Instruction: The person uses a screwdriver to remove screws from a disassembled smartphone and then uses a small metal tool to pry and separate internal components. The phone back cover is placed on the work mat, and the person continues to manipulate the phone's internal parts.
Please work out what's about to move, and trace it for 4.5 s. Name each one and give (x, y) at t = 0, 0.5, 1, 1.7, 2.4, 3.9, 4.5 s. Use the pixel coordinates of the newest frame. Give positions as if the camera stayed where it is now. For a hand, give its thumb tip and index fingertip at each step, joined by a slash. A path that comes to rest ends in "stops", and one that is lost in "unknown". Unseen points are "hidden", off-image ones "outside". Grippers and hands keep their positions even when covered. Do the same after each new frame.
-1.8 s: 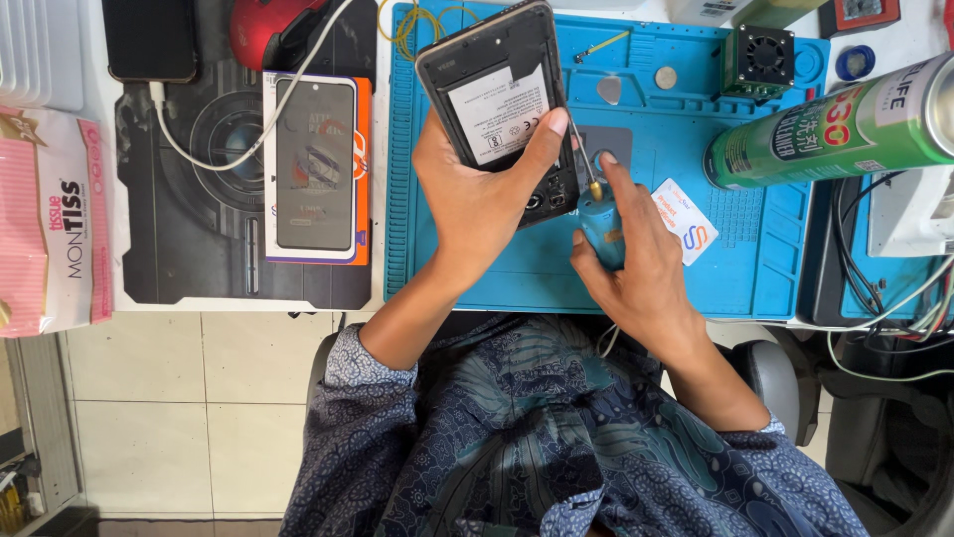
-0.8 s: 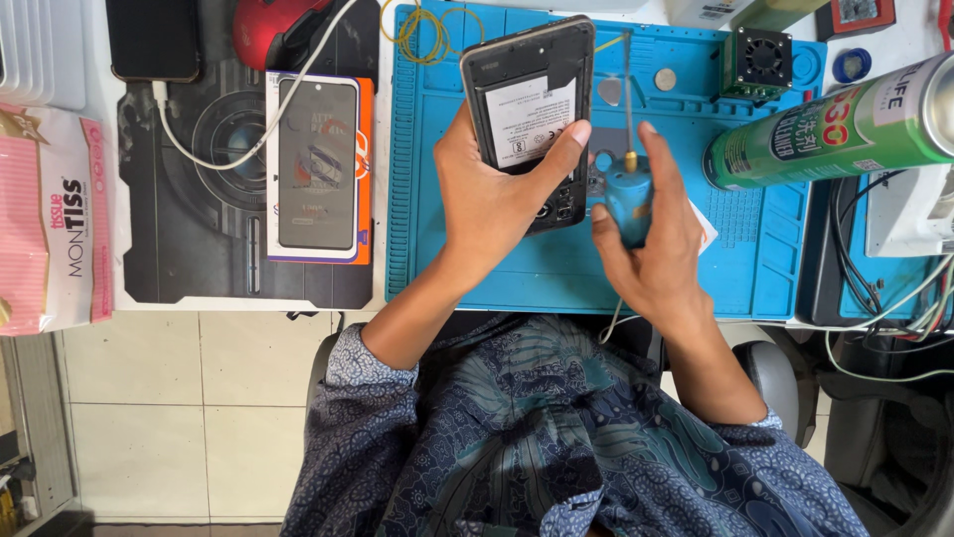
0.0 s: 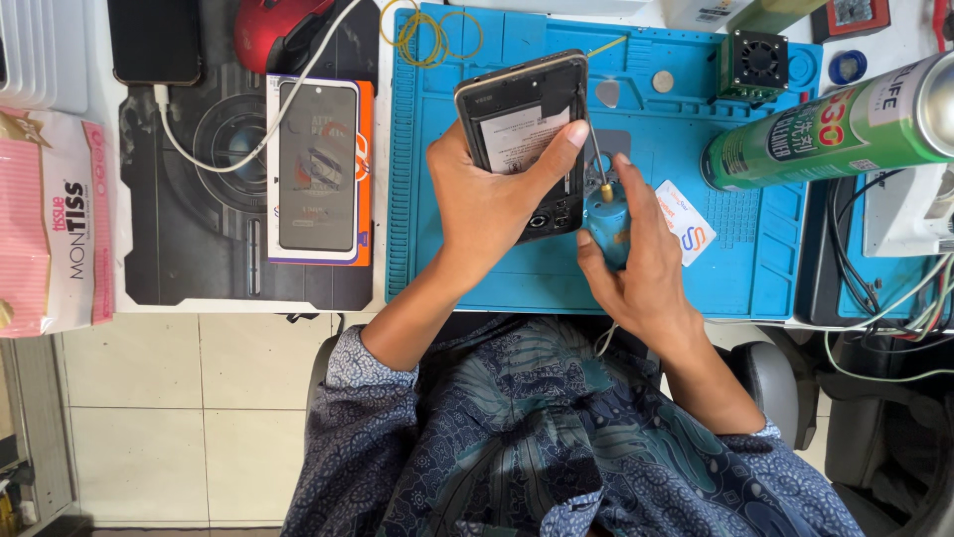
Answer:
opened smartphone with exposed battery: (525, 143) (528, 140) (541, 151) (545, 170) (533, 180) (525, 204) (520, 208)
blue electric screwdriver-like tool: (608, 227) (623, 218) (647, 208) (660, 208) (682, 218) (691, 242) (684, 245)
left hand: (576, 133)/(560, 111) (578, 129)/(559, 104) (587, 138)/(561, 109) (592, 149)/(568, 99) (586, 180)/(567, 120) (570, 207)/(552, 150) (568, 208)/(558, 147)
right hand: (585, 235)/(628, 166) (596, 220)/(641, 145) (621, 213)/(663, 133) (635, 223)/(671, 140) (658, 235)/(683, 158) (670, 256)/(685, 193) (663, 260)/(677, 187)

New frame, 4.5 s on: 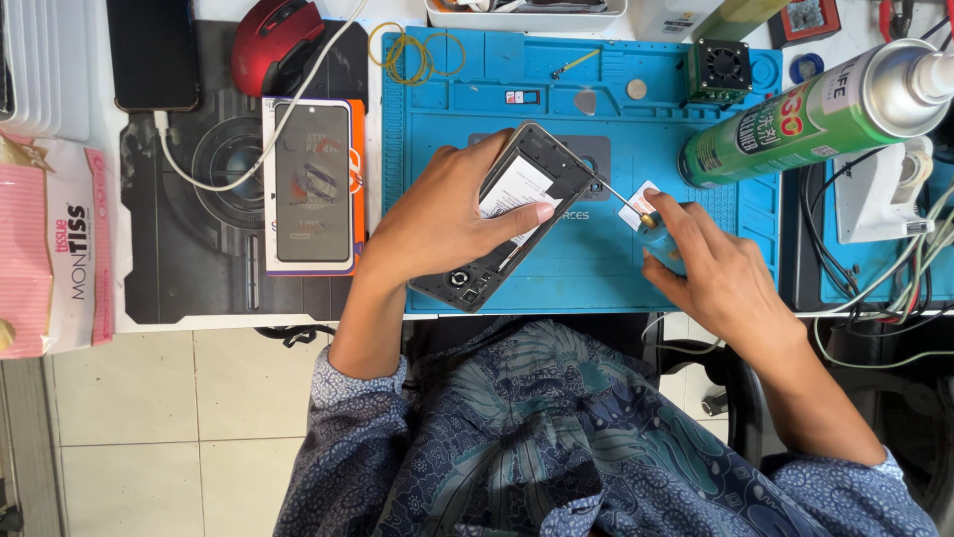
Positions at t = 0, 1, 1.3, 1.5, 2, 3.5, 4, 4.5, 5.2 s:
blue electric screwdriver-like tool: (665, 245) (653, 237) (648, 235) (660, 235) (659, 250) (640, 234) (638, 234) (650, 243) (661, 235)
left hand: (551, 210)/(539, 156) (551, 219)/(545, 155) (558, 222)/(551, 158) (558, 220)/(551, 161) (557, 220)/(550, 160) (560, 214)/(542, 167) (550, 218)/(542, 165) (546, 199)/(530, 152) (545, 218)/(544, 176)
right hand: (647, 260)/(654, 189) (640, 255)/(644, 183) (635, 253)/(641, 181) (646, 251)/(655, 181) (644, 265)/(651, 200) (624, 248)/(633, 174) (622, 249)/(628, 177) (636, 257)/(634, 198) (645, 247)/(651, 181)

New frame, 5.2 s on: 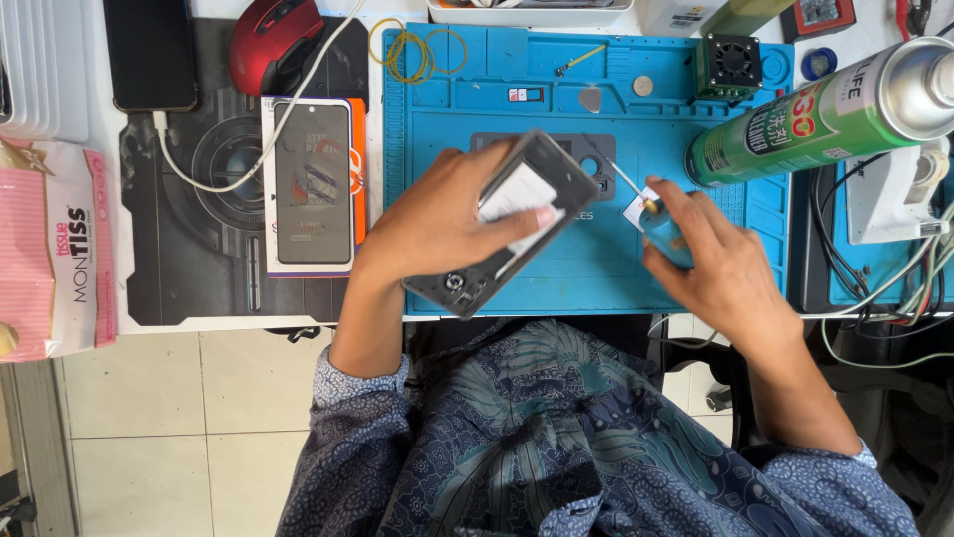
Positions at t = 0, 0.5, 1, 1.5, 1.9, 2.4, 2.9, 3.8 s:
left hand: (546, 219)/(545, 175) (548, 210)/(541, 155) (545, 208)/(539, 161) (550, 208)/(545, 153) (550, 213)/(546, 154) (545, 206)/(529, 165) (545, 205)/(535, 161) (548, 216)/(544, 161)
right hand: (648, 247)/(655, 180) (647, 261)/(648, 204) (646, 259)/(649, 193) (646, 257)/(646, 190) (647, 254)/(646, 188) (649, 268)/(647, 202) (648, 263)/(648, 198) (644, 251)/(643, 186)

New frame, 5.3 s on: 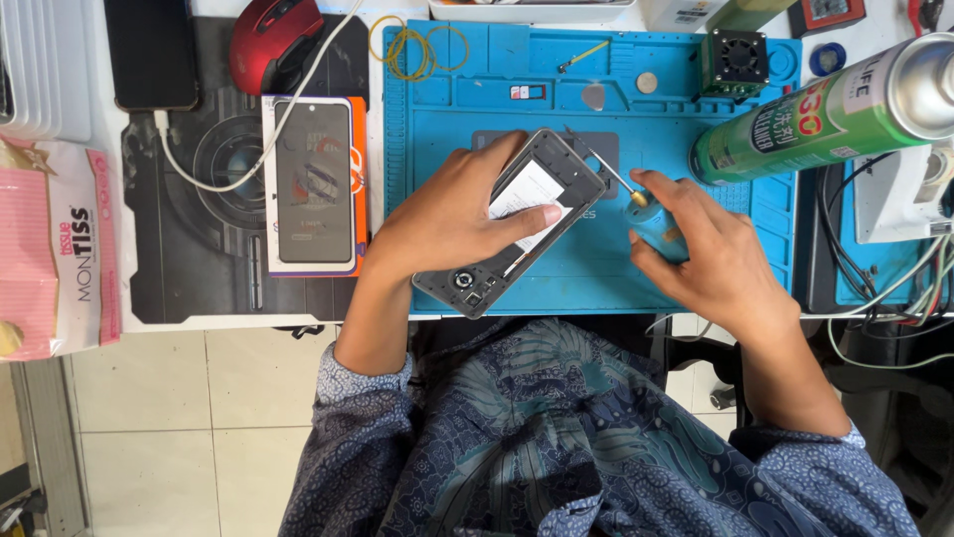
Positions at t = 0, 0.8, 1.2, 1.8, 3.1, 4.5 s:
opened smartphone with exposed battery: (513, 219) (548, 250) stops
blue electric screwdriver-like tool: (656, 224) (750, 291) (746, 290) (733, 307) (895, 356) (790, 284)
left hand: (552, 215)/(544, 155) (556, 281)/(601, 209) (552, 283)/(579, 208) (603, 290)/(630, 240) (402, 184)/(416, 180) (274, 384)/(268, 385)
right hand: (635, 239)/(642, 175) (702, 280)/(724, 215) (706, 290)/(717, 220) (703, 308)/(697, 239) (850, 363)/(866, 310) (766, 250)/(826, 226)

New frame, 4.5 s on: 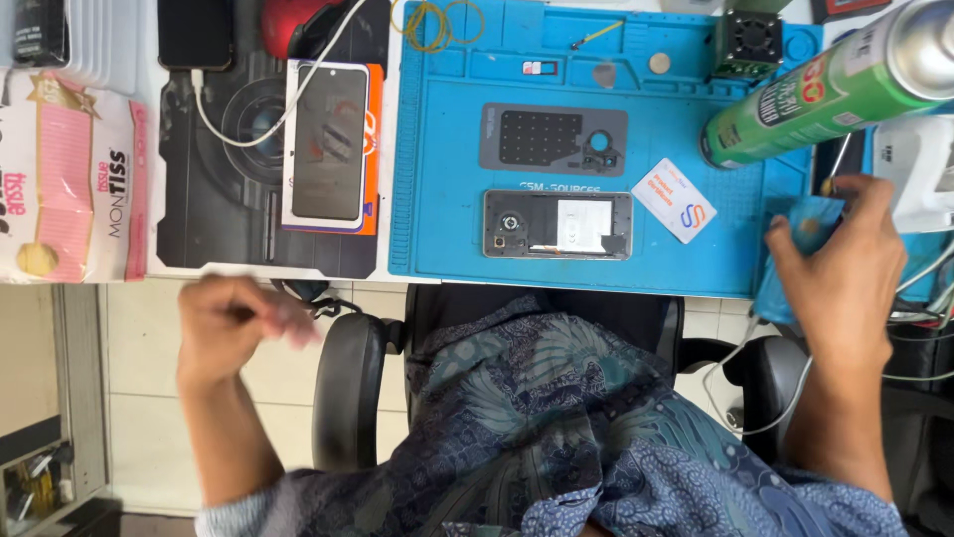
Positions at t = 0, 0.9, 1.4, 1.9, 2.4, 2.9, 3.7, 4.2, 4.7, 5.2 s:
opened smartphone with exposed battery: (558, 225) (558, 225) (558, 225) (547, 223) (542, 217) (530, 199) (527, 144) (548, 236) (555, 234) (556, 232)
blue electric screwdriver-like tool: (797, 251) (767, 226) (789, 202) stops
gray phone back cover: (553, 139) (553, 139) (553, 139) (553, 139) (553, 139) (553, 139) (553, 139) (553, 139) (559, 134) (579, 72)
left hand: (281, 317)/(276, 320) (291, 221)/(297, 216) (301, 219)/(300, 219) (321, 224)/(309, 227) (382, 330)/(353, 328) (533, 197)/(530, 126) (507, 146)/(461, 83) (578, 204)/(585, 156) (538, 170)/(559, 100) (566, 86)/(561, 15)
right hand: (778, 225)/(840, 197) (756, 195)/(795, 157) (768, 190)/(796, 177) (588, 264)/(588, 181) (622, 197)/(555, 152) (576, 171)/(498, 161) (572, 261)/(645, 115) (603, 270)/(576, 190) (581, 279)/(597, 190) (577, 283)/(588, 210)

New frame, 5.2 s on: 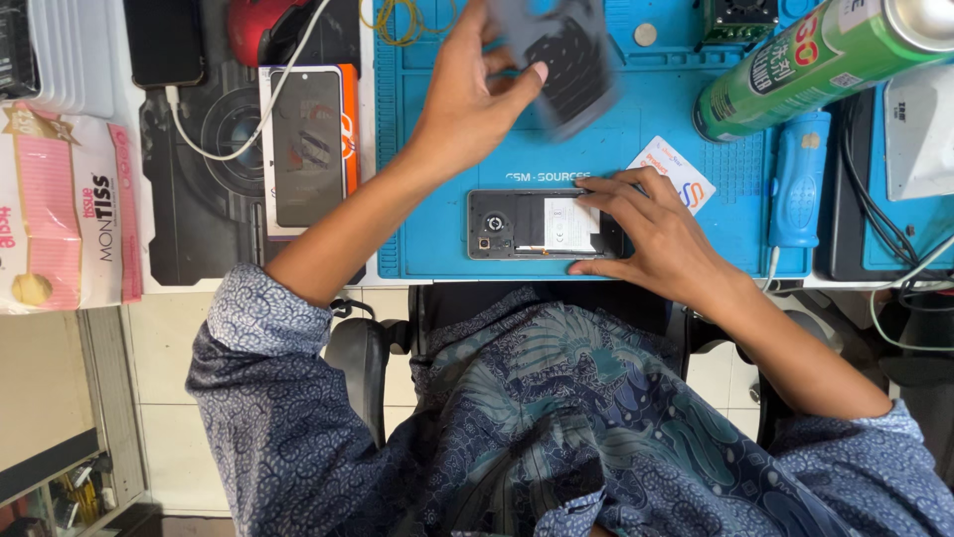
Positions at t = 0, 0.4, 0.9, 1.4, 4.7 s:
opened smartphone with exposed battery: (547, 224) (550, 229) (550, 229) (550, 229) (531, 245)
gray phone back cover: (559, 57) (547, 82) (543, 121) (551, 145) (535, 158)
left hand: (548, 72)/outside (536, 116)/(502, 11) (502, 142)/(487, 27) (499, 193)/(488, 107) (493, 299)/(492, 185)
right hand: (577, 274)/(582, 198) (591, 247)/(605, 183) (612, 470)/(656, 458) (639, 250)/(651, 202) unknown

